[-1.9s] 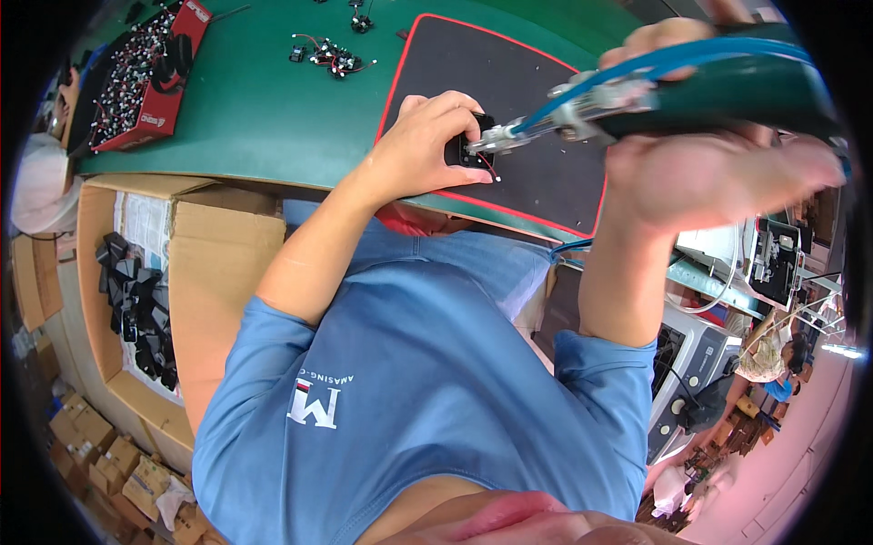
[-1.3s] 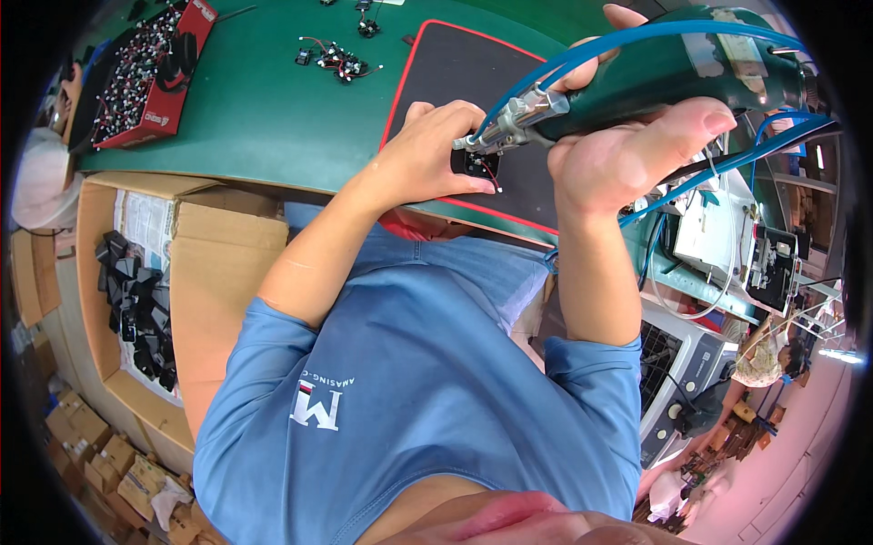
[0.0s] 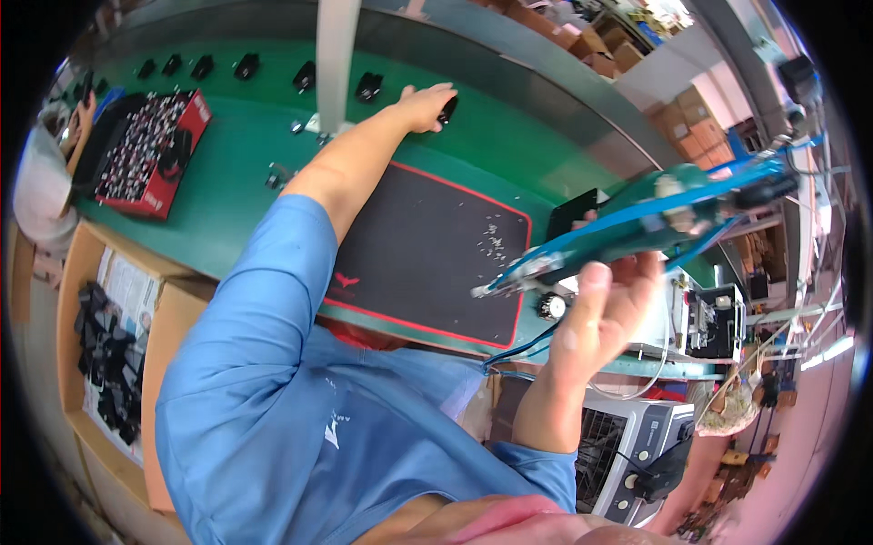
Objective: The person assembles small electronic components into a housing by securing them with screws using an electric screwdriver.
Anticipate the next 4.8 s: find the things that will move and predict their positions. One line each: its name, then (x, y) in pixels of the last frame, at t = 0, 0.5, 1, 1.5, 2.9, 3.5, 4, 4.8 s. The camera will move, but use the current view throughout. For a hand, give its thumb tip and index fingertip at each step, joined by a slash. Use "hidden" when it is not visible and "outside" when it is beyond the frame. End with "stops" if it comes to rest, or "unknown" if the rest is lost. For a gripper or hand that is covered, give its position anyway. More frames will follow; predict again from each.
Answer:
green electric screwdriver: (634, 225) (608, 123) stops
black plastic housing: (446, 109) (428, 105) (428, 105) (428, 105) (428, 105) hidden hidden hidden
black plastic housing: hidden hidden hidden hidden (109, 304) (372, 242) (398, 250) (410, 272)
small wired electronic component: hidden (324, 160) (345, 148) (368, 215) (444, 285) (445, 297) (442, 300) (406, 285)
left hand: (439, 129)/(453, 92) (191, 221)/(204, 172) (124, 363)/(113, 340) (139, 328)/(135, 303) (95, 304)/(101, 286) (371, 231)/(387, 208) (409, 289)/(407, 221) (411, 298)/(425, 246)
right hand: (599, 263)/(639, 229) (348, 180)/(344, 171) (337, 159)/(344, 142) (375, 221)/(373, 199) (448, 286)/(449, 279) (445, 300)/(451, 297) (449, 305)/(453, 301) (413, 296)/(415, 288)

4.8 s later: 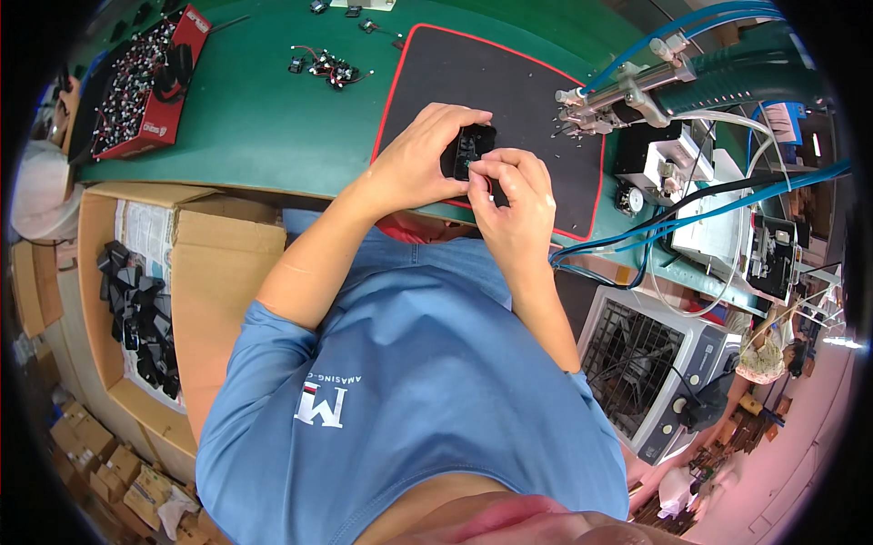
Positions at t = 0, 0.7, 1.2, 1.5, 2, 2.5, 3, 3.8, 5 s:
green electric screwdriver: (723, 75) (723, 75) (723, 75) (723, 75) (679, 91) (652, 93) (647, 98) (626, 67) (714, 114)
black plastic housing: (472, 150) (474, 155) (474, 156) (473, 151) (469, 147) (470, 150) (471, 151) (471, 160) outside
left hand: (473, 179)/(490, 119) (471, 182)/(493, 124) (467, 178)/(491, 129) (476, 188)/(488, 122) (477, 187)/(464, 148) (482, 189)/(464, 156) (482, 192)/(463, 159) (484, 197)/(480, 133) (506, 3)/outside
right hand: (478, 176)/(481, 167) (479, 176)/(481, 167) (476, 173)/(480, 164) (619, 184)/(656, 162) unknown

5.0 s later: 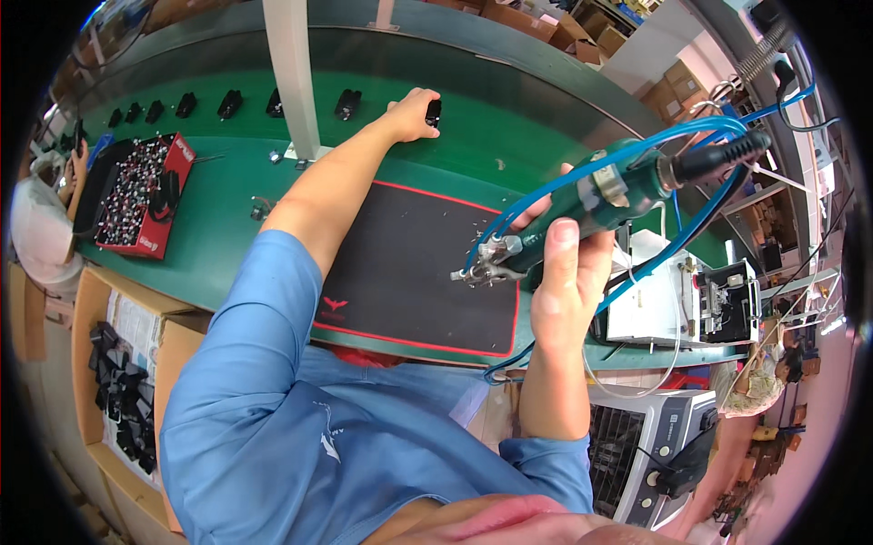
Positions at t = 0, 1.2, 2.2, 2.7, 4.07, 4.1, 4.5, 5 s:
green electric screwdriver: (589, 207) (568, 132) stops
black plastic housing: (432, 113) (384, 119) stops
black plastic housing: hidden hidden (77, 328) (301, 328) (397, 306) (399, 305) (400, 291) (392, 259)
small wired electronic component: hidden (328, 166) (428, 299) (420, 295) (392, 317) (393, 316) (396, 297) (391, 269)
left hand: (437, 136)/(435, 97) (124, 384)/(114, 366) (72, 329)/(76, 326) (272, 306)/(312, 288) (396, 327)/(409, 273) (397, 326)/(410, 275) (401, 312)/(413, 269) (401, 292)/(395, 227)
right hand: (565, 217)/(569, 169) (330, 171)/(327, 162) (431, 309)/(428, 297) (422, 298)/(425, 293) (398, 326)/(399, 318) (399, 327)/(399, 318) (403, 311)/(404, 300) (562, 179)/(649, 161)

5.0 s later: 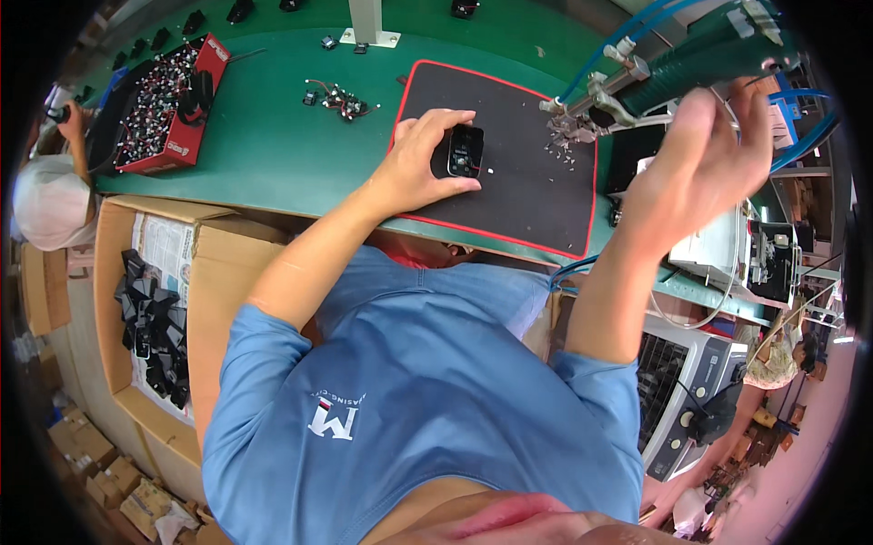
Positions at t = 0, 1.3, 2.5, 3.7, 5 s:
green electric screwdriver: (689, 65) (604, 97) (580, 73) (708, 47) (708, 47)
black plastic housing: (465, 151) (460, 164) (460, 171) (536, 21) (474, 7)
left hand: (471, 188)/(471, 117) (473, 200)/(461, 164) (475, 206)/(473, 147) (525, 38)/(532, 12) (151, 261)/(131, 258)
right hand: (688, 85)/(750, 97) (685, 135)/(571, 53) (645, 99)/(536, 58) (644, 207)/(705, 187) (355, 100)/(362, 84)

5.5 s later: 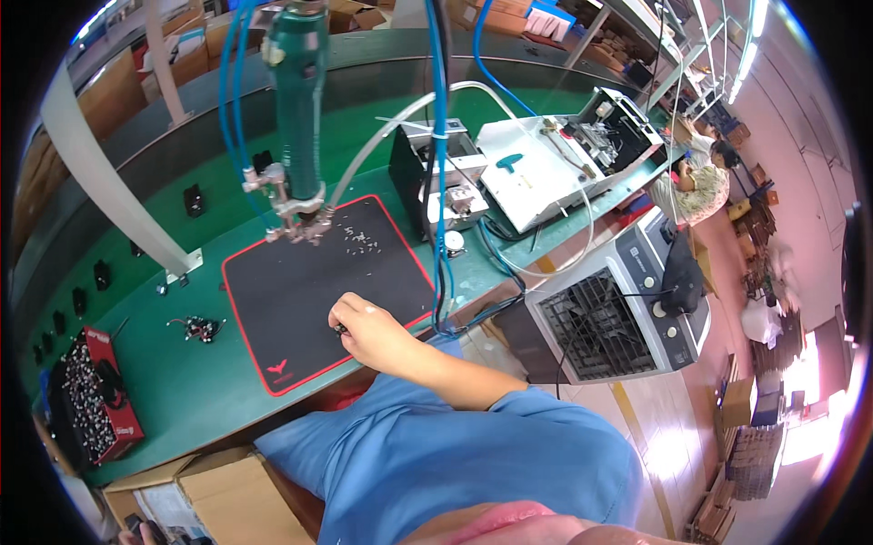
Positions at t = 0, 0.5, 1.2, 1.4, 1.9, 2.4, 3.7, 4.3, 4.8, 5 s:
green electric screwdriver: (300, 109) (300, 109) (300, 109) (300, 109) (300, 109) (300, 109) (300, 109) (300, 109) (301, 121) (275, 156)
black plastic housing: (135, 526) (259, 418) (281, 317) (298, 309) (314, 313) (313, 314) (312, 334) (308, 333) (293, 327) (293, 328)
small wired electronic component: (338, 328) (343, 330) (363, 328) (379, 313) (315, 325) (321, 323) (314, 342) (305, 336) (297, 331) (299, 331)
left hand: (142, 525)/(124, 524) (233, 432)/(240, 387) (315, 335)/(262, 295) (329, 324)/(282, 282) (338, 330)/(301, 292) (336, 327)/(300, 291) (330, 352)/(305, 307) (329, 344)/(300, 307) (322, 343)/(280, 308) (321, 341)/(284, 317)
right hand: (344, 335)/(336, 323) (352, 344)/(342, 333) (371, 331)/(365, 320) (384, 313)/(380, 311) (324, 327)/(318, 322) (329, 324)/(325, 320) (322, 342)/(319, 337) (322, 337)/(320, 332) (297, 111)/(297, 98) (305, 96)/(266, 120)

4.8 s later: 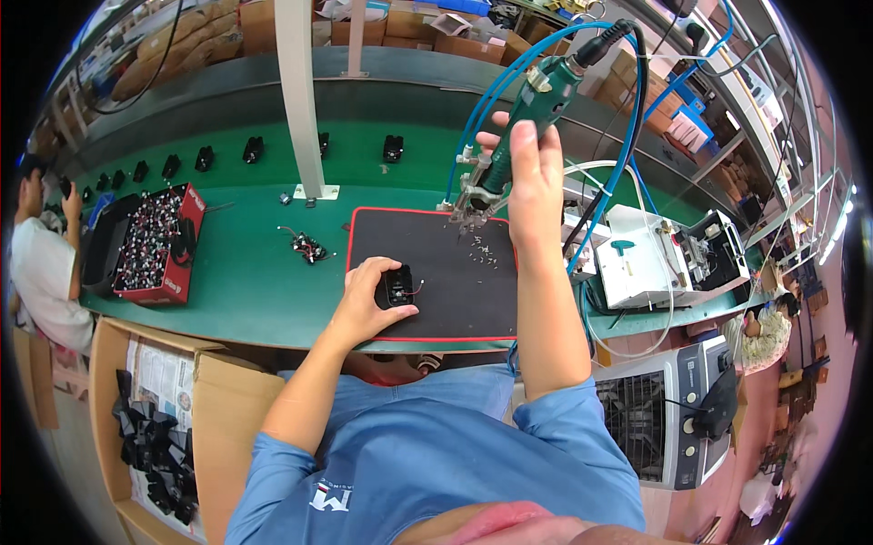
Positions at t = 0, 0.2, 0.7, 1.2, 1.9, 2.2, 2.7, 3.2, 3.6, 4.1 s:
green electric screwdriver: (522, 129) (495, 143) (440, 221) (445, 214) (456, 193) (440, 211) (439, 214) (439, 210) (454, 193) (429, 202)
left hand: (412, 313)/(396, 265) (413, 310)/(397, 273) (420, 313)/(403, 289) (419, 317)/(407, 291) (420, 315)/(404, 292) (420, 314)/(405, 286) (420, 313)/(411, 280) (420, 312)/(411, 280) (417, 312)/(405, 280) (424, 316)/(406, 269)
right hand: (519, 121)/(510, 112) (534, 115)/(488, 114) (555, 175)/(460, 153) (569, 178)/(474, 147) (572, 142)/(474, 127) (556, 163)/(454, 140) (538, 174)/(458, 155) (541, 184)/(460, 157) (587, 149)/(478, 107) (527, 156)/(436, 147)

